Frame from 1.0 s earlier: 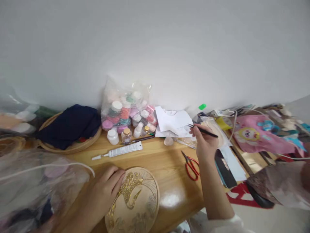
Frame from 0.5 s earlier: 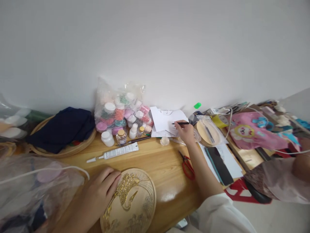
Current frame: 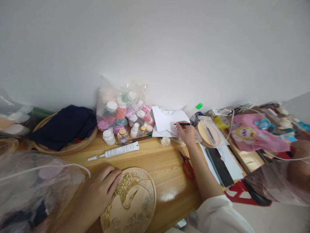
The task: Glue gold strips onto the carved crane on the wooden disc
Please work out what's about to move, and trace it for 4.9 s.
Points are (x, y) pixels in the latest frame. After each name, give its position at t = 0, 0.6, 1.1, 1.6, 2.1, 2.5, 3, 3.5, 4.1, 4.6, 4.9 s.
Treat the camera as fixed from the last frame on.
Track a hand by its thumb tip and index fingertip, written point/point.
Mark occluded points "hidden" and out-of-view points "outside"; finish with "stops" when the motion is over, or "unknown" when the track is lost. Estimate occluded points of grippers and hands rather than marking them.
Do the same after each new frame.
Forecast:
black tweezers: (182, 124) (165, 154) (147, 166) (146, 166) (143, 175) (143, 177) (143, 177) (143, 177) (144, 177) (152, 173) (152, 180)
left hand: (119, 176)/(122, 174) (121, 174)/(123, 176) (121, 175)/(122, 177) (121, 176)/(121, 177) (120, 179)/(116, 183) stops
right hand: (176, 122)/(176, 124) (156, 158)/(155, 154) (136, 173)/(139, 169) (136, 173)/(137, 169) (136, 179)/(138, 177) (135, 180)/(137, 178) (136, 179)/(138, 178) (137, 179)/(137, 178) (137, 179)/(138, 178) (143, 173)/(144, 168) (139, 179)/(141, 179)

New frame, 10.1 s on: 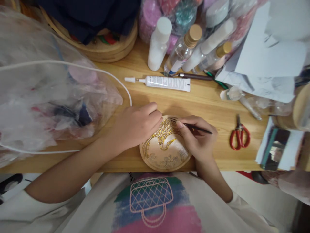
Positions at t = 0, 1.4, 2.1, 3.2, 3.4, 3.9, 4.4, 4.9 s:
black tweezers: (191, 126) (192, 127) (191, 126) (193, 127) (192, 127) (208, 124) (203, 133) (191, 132)
right hand: (176, 124)/(176, 123) (177, 123)/(176, 123) (177, 123)/(177, 123) (178, 124)/(177, 124) (177, 124)/(177, 124) (193, 118)/(193, 119) (184, 128)/(187, 124) (177, 127)/(177, 125)

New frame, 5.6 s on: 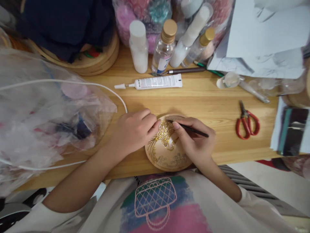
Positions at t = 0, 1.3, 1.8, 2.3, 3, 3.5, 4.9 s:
black tweezers: (188, 128) (189, 127) (193, 125) (248, 111) (206, 95) stops
wooden disc with gold crane: (170, 143) (170, 143) (170, 144) (174, 146) (175, 145) stops
left hand: (158, 121)/(151, 125) (157, 120)/(150, 125) (158, 120)/(151, 125) (164, 120)/(162, 118) (172, 140)/(170, 120) (173, 139)/(171, 120) (175, 138)/(170, 119)
right hand: (173, 125)/(172, 123) (174, 124)/(173, 122) (178, 121)/(178, 121) (232, 103)/(226, 108) (194, 96)/(190, 98) stops

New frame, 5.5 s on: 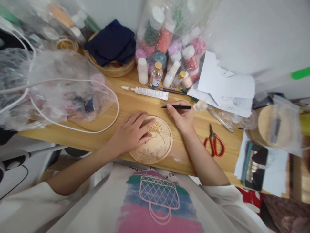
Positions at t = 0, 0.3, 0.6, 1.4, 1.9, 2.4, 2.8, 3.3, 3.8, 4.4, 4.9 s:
black tweezers: (177, 107) (177, 107) (177, 107) (177, 106) (177, 107) (176, 107) (176, 107) (178, 107) (184, 104) (182, 105) (182, 105)
left hand: (151, 135)/(153, 121) (150, 134)/(152, 120) (151, 134)/(152, 118) (152, 135)/(153, 119) (150, 134)/(150, 119) (141, 124)/(143, 113) (132, 121)/(128, 127) (140, 119)/(135, 123) (162, 115)/(157, 116) (160, 111)/(155, 115) (162, 116)/(155, 115)
right hand: (166, 104)/(168, 107) (167, 104)/(169, 107) (166, 104)/(169, 107) (166, 104)/(168, 107) (166, 106)/(167, 108) (165, 106)/(167, 108) (167, 105)/(167, 108) (169, 105)/(168, 108) (177, 98)/(175, 102) (174, 101)/(173, 104) (173, 100)/(173, 104)

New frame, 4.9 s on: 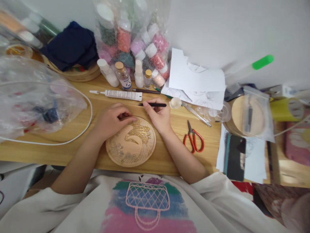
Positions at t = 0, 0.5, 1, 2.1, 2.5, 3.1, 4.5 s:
left hand: (136, 117)/(130, 118) (137, 117)/(131, 118) (137, 116)/(131, 117) (148, 144)/(149, 130) stops

